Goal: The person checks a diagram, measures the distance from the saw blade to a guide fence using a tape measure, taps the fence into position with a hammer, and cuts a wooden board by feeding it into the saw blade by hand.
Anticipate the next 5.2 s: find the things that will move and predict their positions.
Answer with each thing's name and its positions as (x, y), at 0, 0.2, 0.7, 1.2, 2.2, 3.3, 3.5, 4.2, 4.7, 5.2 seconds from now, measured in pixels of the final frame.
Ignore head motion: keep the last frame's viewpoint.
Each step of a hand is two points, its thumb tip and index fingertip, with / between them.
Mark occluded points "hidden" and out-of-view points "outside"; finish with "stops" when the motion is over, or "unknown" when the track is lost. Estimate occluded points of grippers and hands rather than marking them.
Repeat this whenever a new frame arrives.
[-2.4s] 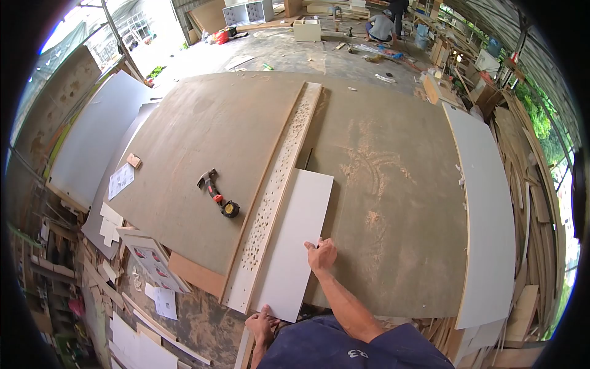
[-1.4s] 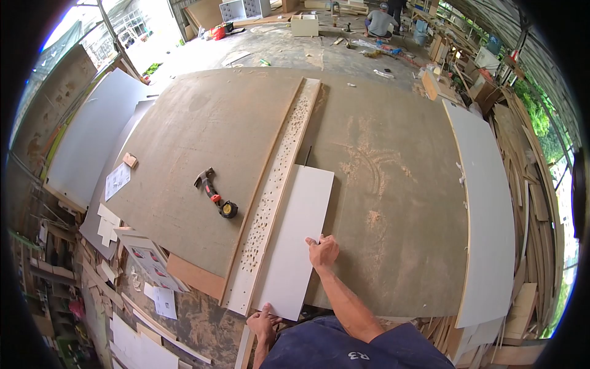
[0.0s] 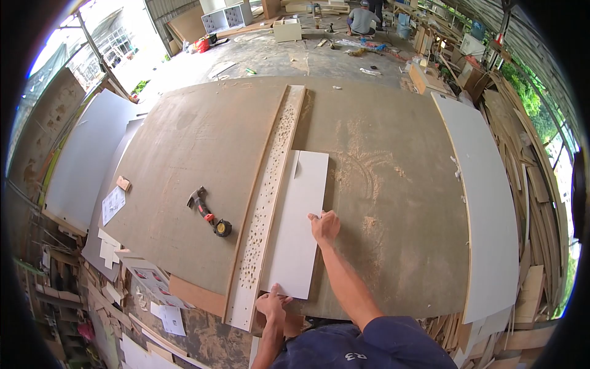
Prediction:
white laminated board: (297, 222) (297, 219) (299, 208) (302, 200) (303, 185) (306, 175) (307, 172) (307, 163) (308, 158) (308, 154)
left hand: (275, 285)/(275, 292) (276, 281)/(276, 288) (277, 270)/(278, 277) (280, 258)/(280, 267) (283, 240)/(282, 249) (285, 240)/(279, 238) (274, 236)/(276, 221) (274, 228)/(279, 212) (275, 220)/(280, 206) (277, 216)/(281, 200)
right hand: (309, 216)/(323, 217) (309, 212)/(323, 213) (310, 201)/(325, 202) (313, 191)/(326, 192) (311, 191)/(322, 184) (302, 241)/(307, 224) (303, 238)/(307, 221) (304, 229)/(309, 211) (305, 221)/(310, 204) unknown

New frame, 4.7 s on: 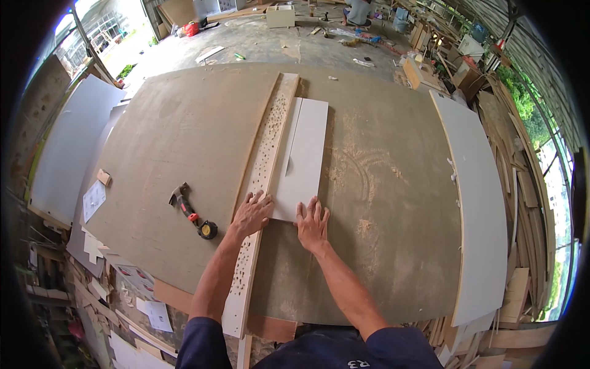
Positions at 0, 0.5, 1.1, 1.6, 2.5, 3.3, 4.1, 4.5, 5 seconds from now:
white laminated board: (301, 154) (302, 150) (301, 146) (302, 144) (304, 138) (305, 129) (311, 122) (330, 115) (333, 114)
narrow white cut strip: hidden hidden hidden hidden hidden hidden (294, 118) (300, 100) (308, 86)
left hand: (264, 221)/(270, 206) (267, 217)/(271, 200) (268, 212)/(272, 196) (269, 207)/(274, 191) (270, 200)/(274, 184) (272, 188)/(277, 172) (273, 179)/(279, 163) (279, 150)/(284, 138) (295, 130)/(287, 122)

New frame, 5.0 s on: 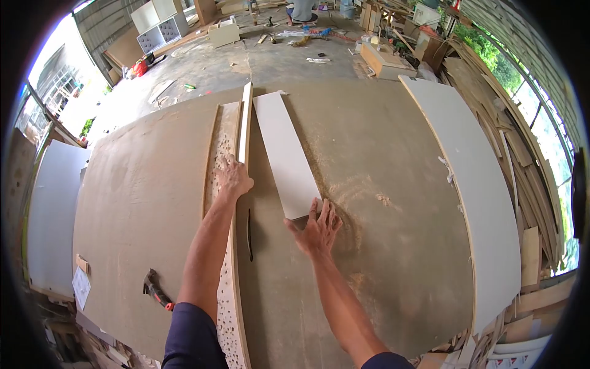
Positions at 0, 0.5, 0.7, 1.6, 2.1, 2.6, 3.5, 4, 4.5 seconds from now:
white laminated board: (287, 150) (287, 154) (286, 156) (315, 329) outside outside (268, 352) (266, 342) (266, 337)
narrow white cut strip: (245, 125) (193, 152) (164, 197) (166, 233) stops
left hand: (247, 181)/(236, 172) (171, 208)/(163, 203) (162, 265)/(150, 252) outside outside outside outside outside outside
right hand: (289, 220)/(320, 199) (290, 222)/(323, 199) (291, 224)/(323, 199) outside/(344, 367) (310, 349)/(306, 344) (283, 367)/(289, 355) (276, 333)/(282, 322) (275, 320)/(283, 313) (273, 313)/(285, 310)

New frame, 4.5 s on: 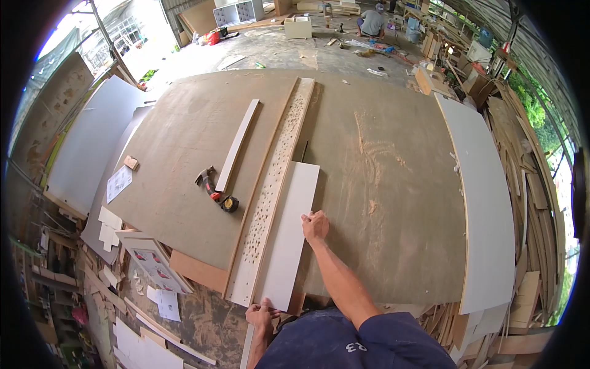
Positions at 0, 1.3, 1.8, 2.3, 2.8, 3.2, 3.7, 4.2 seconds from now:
white laminated board: (289, 234) (294, 222) (296, 216) (297, 211) (298, 208) (298, 204) (300, 195) (303, 186)
left hand: (265, 298)/(265, 307) (268, 285)/(268, 293) (269, 279)/(269, 287) (271, 274)/(271, 282) (272, 270)/(272, 278) (273, 265)/(273, 273) (275, 256)/(275, 264) (276, 245)/(277, 253)
right hand: (302, 216)/(311, 218) (306, 201)/(314, 206) (308, 196)/(315, 201) (309, 191)/(316, 197) (310, 187)/(317, 193) (311, 183)/(318, 190) (312, 176)/(319, 181) (312, 167)/(319, 172)

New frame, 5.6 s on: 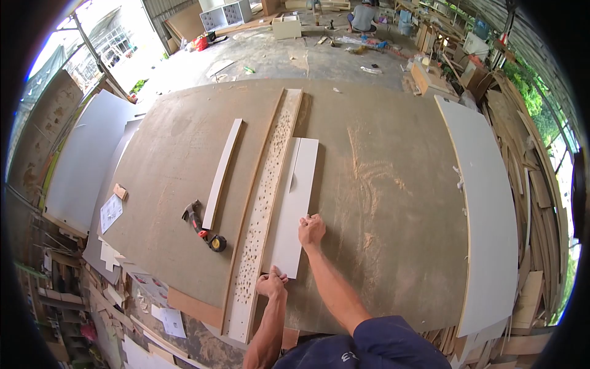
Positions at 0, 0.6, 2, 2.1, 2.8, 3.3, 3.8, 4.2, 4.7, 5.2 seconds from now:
white laminated board: (296, 205) (296, 197) (297, 188) (297, 187) (297, 188) (297, 187) (298, 181) (299, 175) (301, 168) (302, 158)
left hand: (272, 265)/(272, 274) (275, 254)/(272, 262) (267, 258)/(270, 242) (268, 257)/(271, 240) (268, 257)/(270, 240) (268, 255)/(269, 239) (269, 248)/(271, 230) (270, 242)/(272, 224) (271, 234)/(273, 217) (274, 220)/(275, 209)
right hand: (302, 218)/(305, 223) (302, 214)/(310, 210) (295, 259)/(295, 244) (295, 258)/(296, 243) (296, 258)/(297, 242) (297, 256)/(297, 240) (298, 248)/(298, 233) (299, 242)/(299, 226) (301, 233)/(301, 218) (304, 220)/(303, 205)

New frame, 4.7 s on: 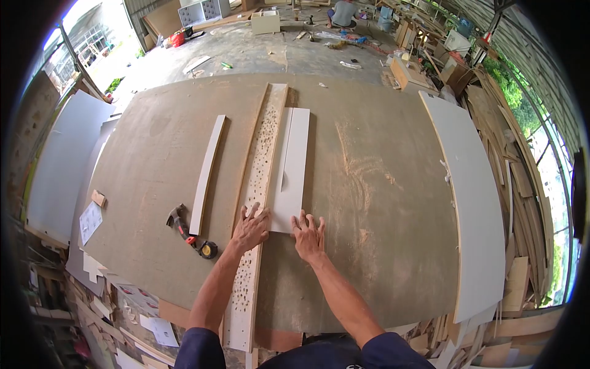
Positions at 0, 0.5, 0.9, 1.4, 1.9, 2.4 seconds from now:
white laminated board: (292, 166) (293, 155) (293, 150) (293, 148) stops
left hand: (264, 236)/(265, 218) (267, 221)/(267, 210) (266, 215)/(269, 196) (267, 213)/(265, 202) (268, 210)/(267, 197) (269, 206)/(269, 191)
right hand: (296, 234)/(294, 218) (298, 220)/(296, 204) (299, 212)/(297, 197) (298, 210)/(297, 195) (300, 207)/(297, 192) (299, 204)/(298, 189)

